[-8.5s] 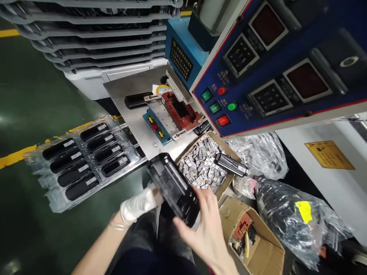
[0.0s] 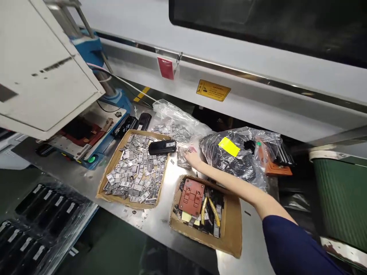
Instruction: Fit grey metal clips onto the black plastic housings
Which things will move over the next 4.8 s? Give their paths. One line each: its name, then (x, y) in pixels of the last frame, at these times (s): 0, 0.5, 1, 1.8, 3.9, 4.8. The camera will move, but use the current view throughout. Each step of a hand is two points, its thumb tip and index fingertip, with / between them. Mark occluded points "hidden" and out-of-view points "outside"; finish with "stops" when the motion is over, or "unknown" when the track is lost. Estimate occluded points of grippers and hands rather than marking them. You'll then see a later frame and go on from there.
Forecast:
small metal springs: hidden hidden (201, 158) (201, 193) hidden hidden
right hand: (184, 162)/(185, 158) (189, 157)/(185, 158) (199, 161)/(197, 158) (205, 198)/(200, 194) (196, 221)/(197, 223) (191, 223)/(192, 222)

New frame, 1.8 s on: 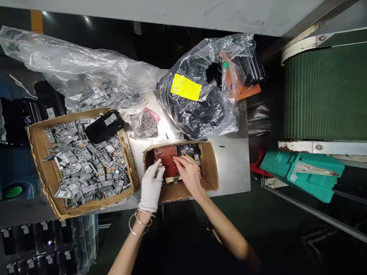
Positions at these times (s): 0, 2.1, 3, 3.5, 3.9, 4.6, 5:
bunch of grey metal clips: hidden hidden (180, 178) (184, 183) (184, 182) (187, 178) (189, 191)
left hand: (162, 168)/(162, 161) (159, 161)/(159, 160) (159, 160)/(160, 157) (159, 162)/(160, 159) (158, 160)/(161, 159) (159, 169)/(153, 159) (182, 204)/(180, 181)
right hand: (177, 161)/(172, 159) (178, 180)/(180, 179) (175, 183)/(176, 180) (181, 184)/(183, 187) (181, 184)/(184, 187) (183, 178)/(189, 183) (184, 194)/(194, 198)

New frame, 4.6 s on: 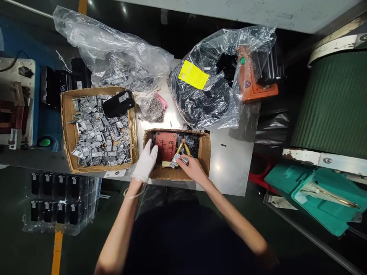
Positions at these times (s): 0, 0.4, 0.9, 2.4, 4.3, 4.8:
bunch of grey metal clips: (179, 160) (175, 165) (163, 171) (132, 209) hidden hidden
left hand: (156, 148)/(153, 139) (165, 173)/(169, 155) (155, 165)/(157, 162) (129, 201)/(140, 195) (93, 137)/(86, 135) (141, 164)/(145, 155)
right hand: (175, 159)/(181, 166) (170, 166)/(178, 174) (160, 172)/(158, 178) (171, 144)/(171, 144) (172, 153)/(167, 150) (197, 164)/(192, 159)

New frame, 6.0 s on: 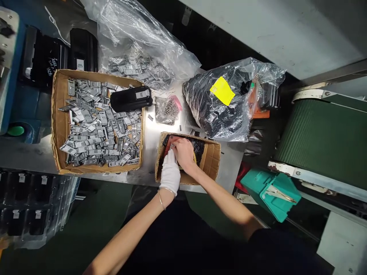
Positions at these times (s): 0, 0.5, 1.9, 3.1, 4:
small metal springs: hidden hidden hidden (169, 105) (227, 208)
left hand: (172, 164)/(175, 153) (172, 161)/(174, 150) (90, 153)/(94, 150) (132, 158)/(134, 152) unknown
right hand: (173, 146)/(172, 146) (175, 143)/(172, 145) (118, 142)/(129, 132) (173, 108)/(167, 106) (224, 209)/(235, 211)

